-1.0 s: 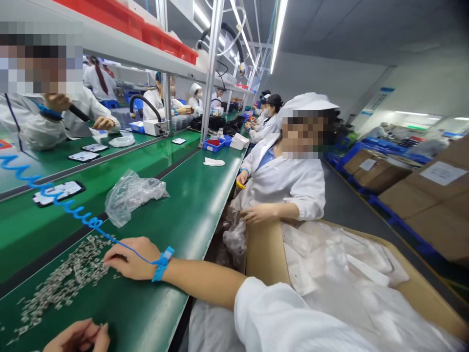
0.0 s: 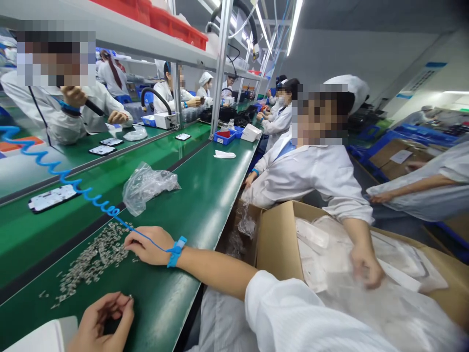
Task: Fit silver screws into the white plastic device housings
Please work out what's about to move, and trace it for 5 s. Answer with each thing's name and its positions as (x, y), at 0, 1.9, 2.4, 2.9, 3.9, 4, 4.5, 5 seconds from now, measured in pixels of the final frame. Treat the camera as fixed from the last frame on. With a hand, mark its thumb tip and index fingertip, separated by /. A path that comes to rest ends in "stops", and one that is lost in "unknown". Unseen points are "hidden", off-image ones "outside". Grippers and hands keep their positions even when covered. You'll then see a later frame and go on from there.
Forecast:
crumpled clear plastic wrapping: (244, 225) hidden hidden (232, 258) hidden hidden hidden hidden
left hand: (132, 302)/(117, 294) (132, 301)/(118, 296) (133, 299)/(117, 295) (128, 299)/(123, 291) (120, 309)/(128, 301) (120, 309)/(128, 302) (126, 306)/(133, 301) (123, 309)/(134, 303)

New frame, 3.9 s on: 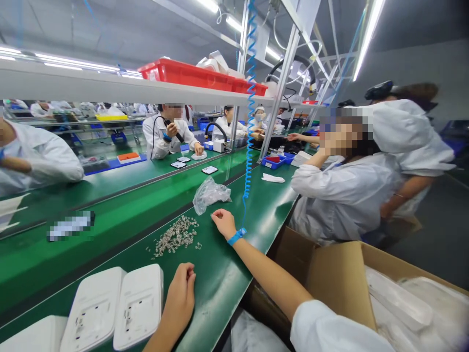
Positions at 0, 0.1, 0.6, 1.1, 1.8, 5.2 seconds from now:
left hand: (192, 271)/(194, 270) (192, 271)/(194, 271) (195, 271)/(197, 272) (194, 272)/(198, 273) (193, 273)/(199, 277) (201, 280)/(201, 277)
right hand: (213, 214)/(214, 215) (210, 208)/(210, 209) (215, 205)/(211, 202) (201, 213)/(195, 212) (191, 221)/(187, 222) (190, 227)/(190, 226)

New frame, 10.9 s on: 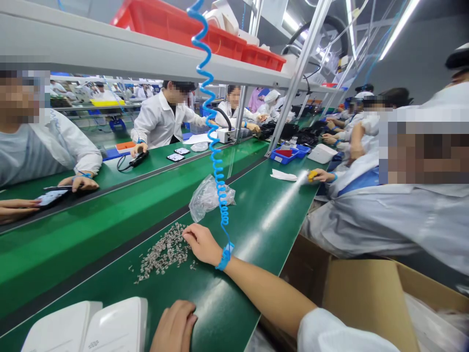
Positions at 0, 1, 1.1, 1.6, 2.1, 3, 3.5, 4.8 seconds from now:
left hand: (193, 318)/(196, 310) (195, 317)/(194, 313) (194, 317)/(194, 314) (194, 316)/(194, 317) (194, 317)/(195, 318) (184, 311)/(187, 315) (182, 313)/(185, 312) (183, 313)/(181, 307)

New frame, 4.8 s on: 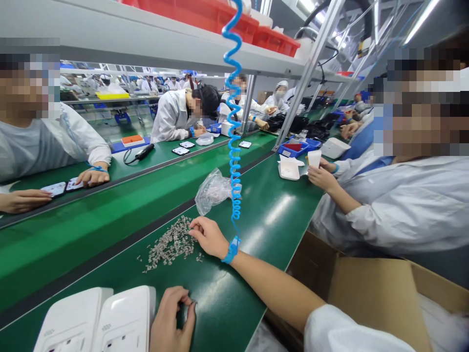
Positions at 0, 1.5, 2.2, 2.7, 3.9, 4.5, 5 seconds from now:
left hand: (190, 300)/(188, 295) (191, 300)/(186, 296) (191, 300)/(185, 297) (187, 310)/(193, 303) (194, 317)/(203, 321) outside (196, 315)/(202, 315)

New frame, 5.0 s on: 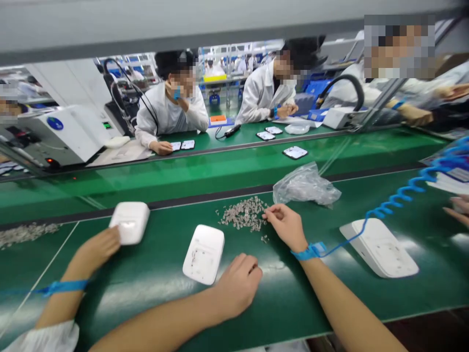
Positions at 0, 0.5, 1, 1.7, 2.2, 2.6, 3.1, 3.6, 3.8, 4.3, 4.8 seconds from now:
white plastic device housing: (381, 247) (374, 245) (330, 280) (331, 272) (333, 286) (328, 282) (333, 281) (335, 284) (333, 285) (329, 289) (327, 283)
left hand: (252, 276)/(257, 280) (252, 277)/(260, 283) (257, 272)/(273, 272) (290, 269)/(310, 268) (298, 282)/(310, 286) (302, 283)/(310, 286) (303, 282)/(312, 285) (301, 282)/(313, 288) (298, 280)/(311, 287) (300, 283)/(307, 287) (303, 286)/(307, 287)
right hand: (266, 211)/(267, 213) (423, 256)/(429, 261) (325, 252)/(326, 253) (327, 253)/(324, 256) (320, 260)/(321, 264) (328, 284)/(319, 278) (329, 286)/(314, 277) (328, 288)/(310, 274) (327, 289)/(309, 278) (321, 261)/(316, 262) (316, 261)/(321, 269)

